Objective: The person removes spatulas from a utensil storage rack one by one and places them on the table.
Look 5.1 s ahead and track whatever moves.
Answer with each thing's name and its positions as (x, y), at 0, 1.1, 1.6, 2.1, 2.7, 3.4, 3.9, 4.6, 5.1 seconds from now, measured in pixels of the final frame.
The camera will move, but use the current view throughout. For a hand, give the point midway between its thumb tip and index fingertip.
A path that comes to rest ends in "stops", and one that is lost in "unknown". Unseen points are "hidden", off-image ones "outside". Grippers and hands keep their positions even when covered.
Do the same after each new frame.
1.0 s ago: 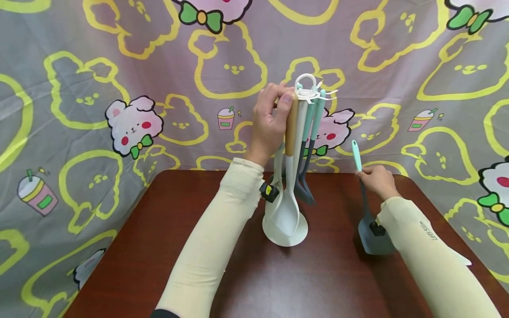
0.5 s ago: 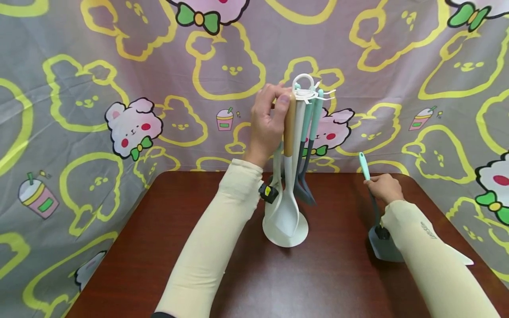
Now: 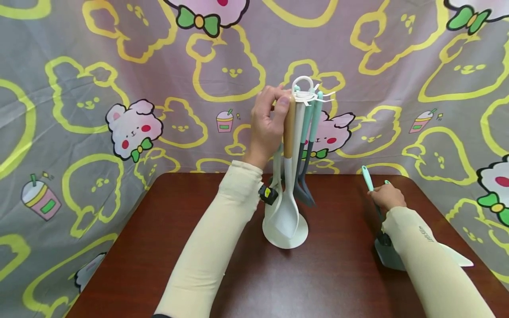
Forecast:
dark gray spatula with mint handle: (379, 217) (385, 224) (384, 224) (384, 223) (386, 226) (390, 229) stops
right hand: (373, 194) (382, 206) (381, 212) (381, 208) (383, 212) (362, 176) (350, 169) (326, 155) (324, 146)

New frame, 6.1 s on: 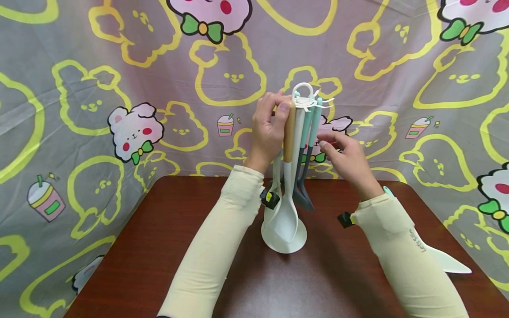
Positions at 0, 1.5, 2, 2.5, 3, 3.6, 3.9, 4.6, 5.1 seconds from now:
dark gray spatula with mint handle: (309, 156) (313, 158) (315, 158) (315, 159) stops
right hand: (318, 138) (310, 145) (311, 145) (312, 145) stops

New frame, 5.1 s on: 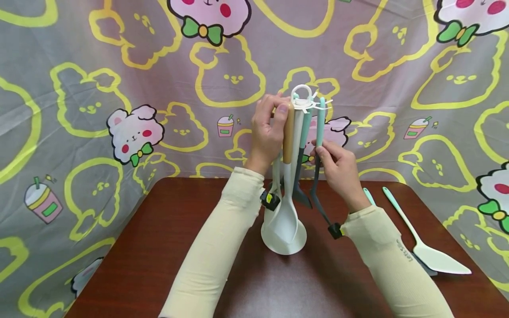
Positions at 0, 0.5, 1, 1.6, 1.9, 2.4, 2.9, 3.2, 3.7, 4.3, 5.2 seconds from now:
dark gray spatula with mint handle: (318, 161) (320, 161) (322, 161) (325, 160) (327, 159) (330, 164) (330, 169) (337, 170) (342, 191) (348, 209) (353, 225)
right hand: (315, 145) (316, 145) (318, 144) (321, 143) (324, 143) (326, 147) (327, 151) (333, 149) (336, 169) (342, 187) (347, 213)

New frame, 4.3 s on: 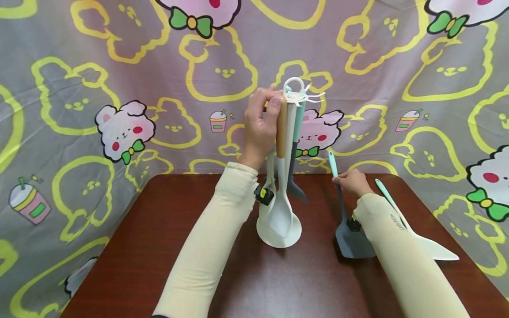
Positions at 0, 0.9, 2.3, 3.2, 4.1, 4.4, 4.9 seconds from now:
dark gray spatula with mint handle: (341, 202) (346, 218) stops
right hand: (335, 181) (341, 207) (345, 207) (336, 179) (320, 152) (317, 149) (313, 143)

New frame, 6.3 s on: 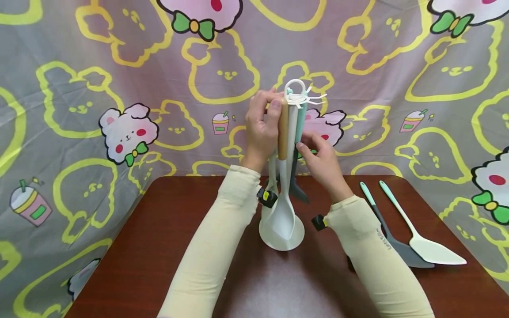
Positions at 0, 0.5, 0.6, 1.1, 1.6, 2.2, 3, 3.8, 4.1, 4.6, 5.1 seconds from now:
dark gray spatula with mint handle: (296, 151) (302, 154) (303, 154) (302, 155) (302, 156) (303, 153) (303, 150) (304, 149) (305, 148) (306, 148) (312, 152)
right hand: (298, 139) (298, 142) (299, 143) (297, 143) (297, 143) (298, 142) (300, 136) (301, 135) (301, 134) (303, 135) (310, 137)

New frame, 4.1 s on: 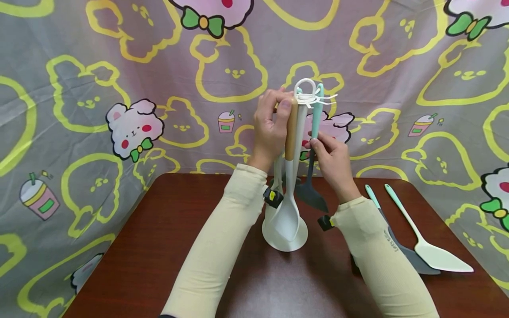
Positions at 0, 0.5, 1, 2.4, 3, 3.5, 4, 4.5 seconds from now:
dark gray spatula with mint handle: (313, 150) (313, 150) (319, 154) (327, 180) (327, 198) (326, 206) (326, 215) (327, 221)
right hand: (309, 135) (311, 136) (317, 139) (323, 163) (324, 179) (321, 188) (321, 196) (321, 205)

